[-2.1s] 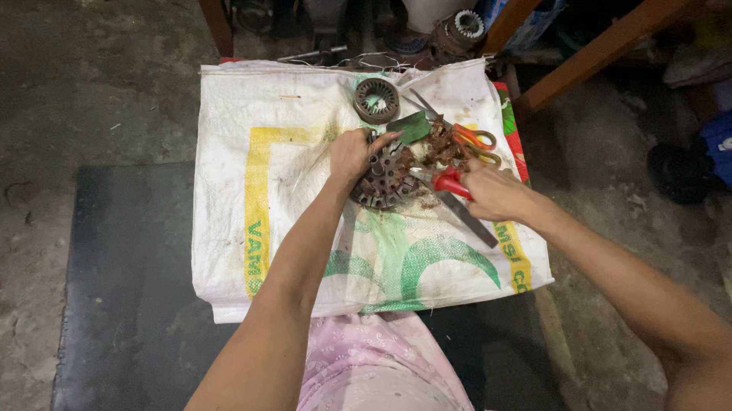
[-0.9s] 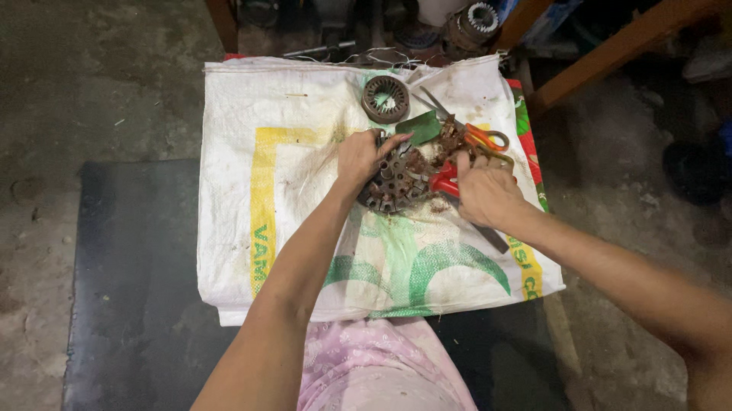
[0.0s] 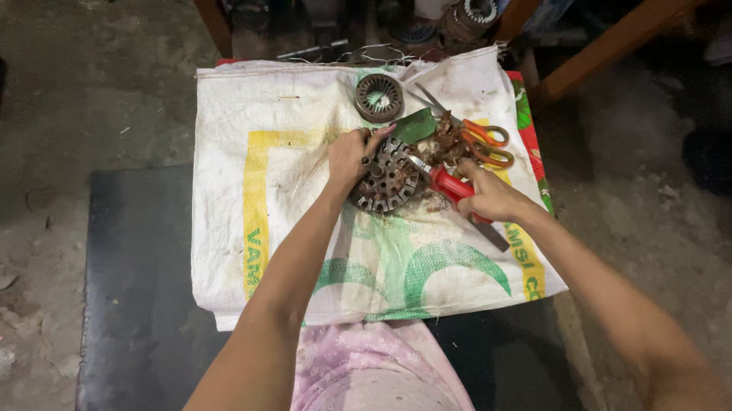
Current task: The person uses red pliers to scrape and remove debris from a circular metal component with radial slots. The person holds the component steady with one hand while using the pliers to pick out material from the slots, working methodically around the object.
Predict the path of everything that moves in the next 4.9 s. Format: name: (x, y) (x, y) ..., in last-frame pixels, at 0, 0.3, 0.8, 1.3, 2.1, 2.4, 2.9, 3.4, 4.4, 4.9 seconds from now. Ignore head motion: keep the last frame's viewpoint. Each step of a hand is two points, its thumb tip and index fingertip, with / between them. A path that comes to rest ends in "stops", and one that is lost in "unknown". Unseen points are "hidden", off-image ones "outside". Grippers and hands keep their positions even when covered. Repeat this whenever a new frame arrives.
red-handled pliers: (451, 184) (473, 153) (492, 169) (483, 170) (514, 180) (467, 190) (455, 166) (452, 163) (452, 176) (451, 167)
right hand: (465, 211)/(459, 184) (487, 185)/(461, 154) (490, 188)/(481, 177) (499, 188)/(499, 187) (514, 226)/(514, 212) (475, 226)/(456, 206) (475, 180)/(479, 164) (467, 178)/(476, 161) (465, 192)/(470, 180) (462, 173)/(470, 162)

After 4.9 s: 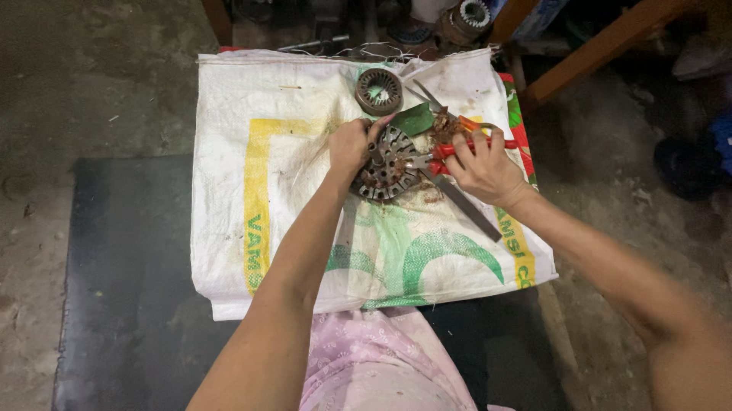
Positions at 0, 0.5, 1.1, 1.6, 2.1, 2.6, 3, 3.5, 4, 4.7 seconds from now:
red-handled pliers: (446, 160) (460, 171) (437, 176) (439, 171) (438, 173) (444, 182) (440, 177) (440, 180) (451, 186) (446, 167)
right hand: (457, 165)/(464, 155) (483, 202)/(465, 193) (464, 195)/(470, 195) (450, 192)/(456, 186) (456, 195)/(458, 190) (464, 203)/(460, 181) (457, 196)/(457, 173) (457, 203)/(456, 179) (462, 216)/(449, 211) (442, 170)/(450, 188)

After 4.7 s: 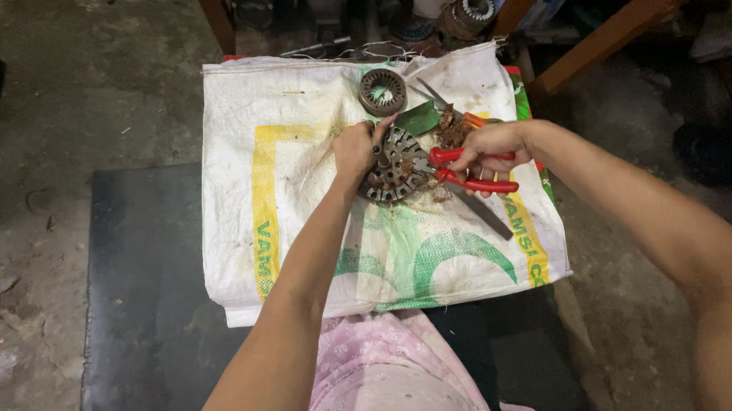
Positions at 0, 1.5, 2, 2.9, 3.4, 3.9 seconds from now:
red-handled pliers: (453, 167) (433, 198) (442, 185) (439, 210) (468, 171) (473, 152)
right hand: (449, 170)/(458, 187) (445, 221)/(450, 207) (460, 202)/(466, 179) (458, 223)/(450, 217) (473, 205)/(469, 198) (472, 182)/(469, 163)

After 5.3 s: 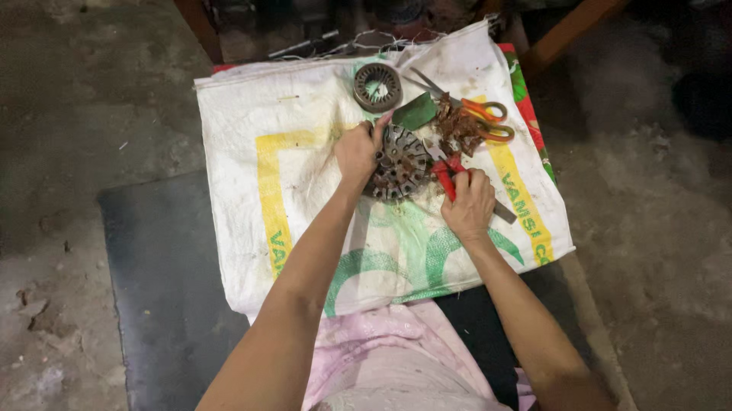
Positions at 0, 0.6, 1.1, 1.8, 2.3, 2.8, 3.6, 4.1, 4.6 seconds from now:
red-handled pliers: (451, 174) (461, 180) (456, 163) (459, 164) (454, 160) (449, 171) (454, 170) (462, 162) (457, 157)
right hand: (449, 196)/(457, 181) (457, 202)/(467, 189) (473, 189)/(468, 167) (479, 186)/(474, 162) (476, 179)/(470, 158) (469, 184)/(466, 171) (484, 183)/(474, 182) (489, 177)/(478, 165) (474, 167)/(477, 154)

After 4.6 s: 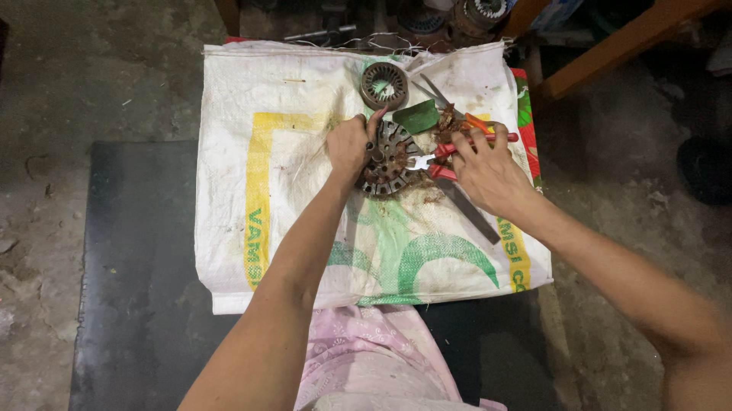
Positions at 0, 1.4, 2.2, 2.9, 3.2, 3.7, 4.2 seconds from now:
red-handled pliers: (448, 160) (443, 173) (442, 173) (445, 172) (438, 171) stops
right hand: (464, 172)/(469, 159) (463, 188)/(467, 169) (460, 189)/(462, 165) (464, 204)/(465, 183) (457, 204)/(462, 196) (460, 195)/(458, 166) (461, 185)/(463, 162)

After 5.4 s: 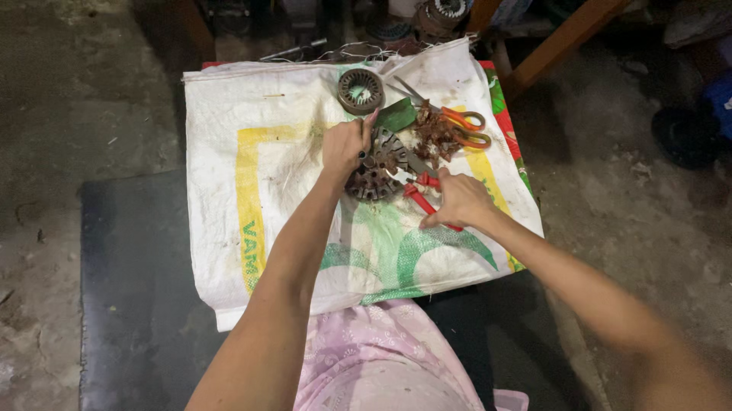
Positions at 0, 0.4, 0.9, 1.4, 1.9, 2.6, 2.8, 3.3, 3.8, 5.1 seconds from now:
red-handled pliers: (426, 192) (419, 202) (407, 202) (415, 201) (416, 206) (415, 199) (414, 201) (414, 204) (414, 197) (410, 191)
left hand: (372, 116)/(362, 132) (369, 118)/(359, 131) (355, 107)/(347, 129) (359, 109)/(349, 126) (363, 111)/(354, 129) (364, 112)/(355, 129) (367, 113)/(356, 129) (381, 118)/(364, 131) (382, 114)/(363, 133) (366, 105)/(353, 131)
right hand: (425, 230)/(449, 182) (422, 221)/(418, 214) (418, 225)/(413, 210) (431, 217)/(402, 198) (433, 215)/(409, 214) (436, 204)/(407, 195) (428, 210)/(405, 210) (421, 221)/(399, 222) (419, 212)/(407, 221) (427, 216)/(426, 202)

